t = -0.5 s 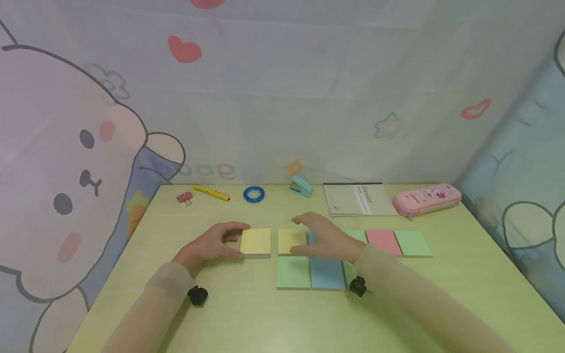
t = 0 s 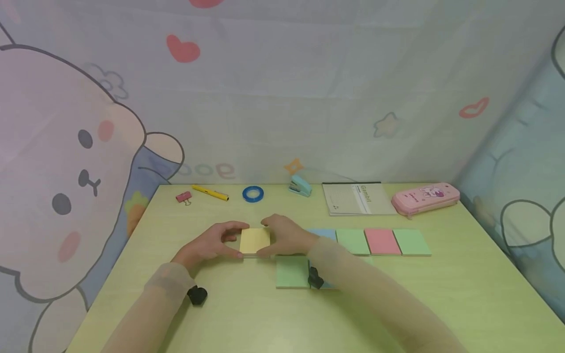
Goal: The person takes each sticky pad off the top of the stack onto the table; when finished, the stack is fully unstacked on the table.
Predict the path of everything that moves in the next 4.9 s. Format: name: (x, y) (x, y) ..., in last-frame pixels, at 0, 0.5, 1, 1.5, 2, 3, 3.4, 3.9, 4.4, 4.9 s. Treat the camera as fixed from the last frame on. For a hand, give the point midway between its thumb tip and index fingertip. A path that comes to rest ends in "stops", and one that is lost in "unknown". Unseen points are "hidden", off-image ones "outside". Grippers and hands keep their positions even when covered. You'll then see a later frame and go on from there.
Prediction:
yellow sticky pad: (255, 240) (255, 239) (275, 229) (339, 240) (395, 259) (404, 279) (397, 275) stops
right hand: (259, 234) (256, 238) (274, 228) (333, 238) (385, 253) (404, 272) (399, 268) (395, 266) (395, 265) (366, 235)

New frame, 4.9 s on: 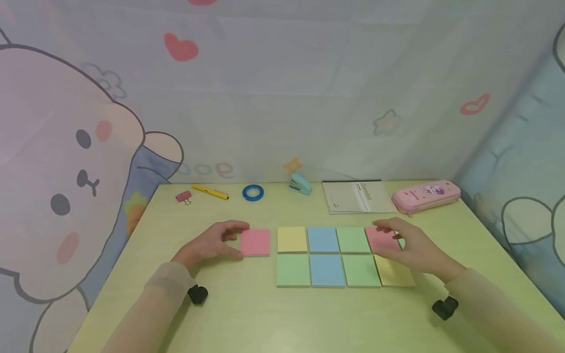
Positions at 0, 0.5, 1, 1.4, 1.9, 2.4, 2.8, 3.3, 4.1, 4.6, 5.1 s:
pink sticky pad: (255, 242) (255, 242) (255, 242) (255, 242) (259, 237) (301, 234) (363, 241) (418, 257) (444, 275) (443, 276) (438, 272)
right hand: (366, 234) (289, 224) (258, 231) (255, 236) (260, 232) (298, 231) (355, 238) (406, 251) (432, 268) (439, 269) (435, 266)

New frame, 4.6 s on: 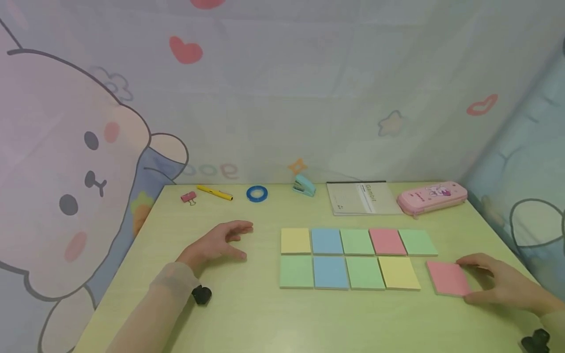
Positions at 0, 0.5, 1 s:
pink sticky pad: (449, 278) (443, 275) (436, 272)
right hand: (445, 271) (441, 268) (433, 266)

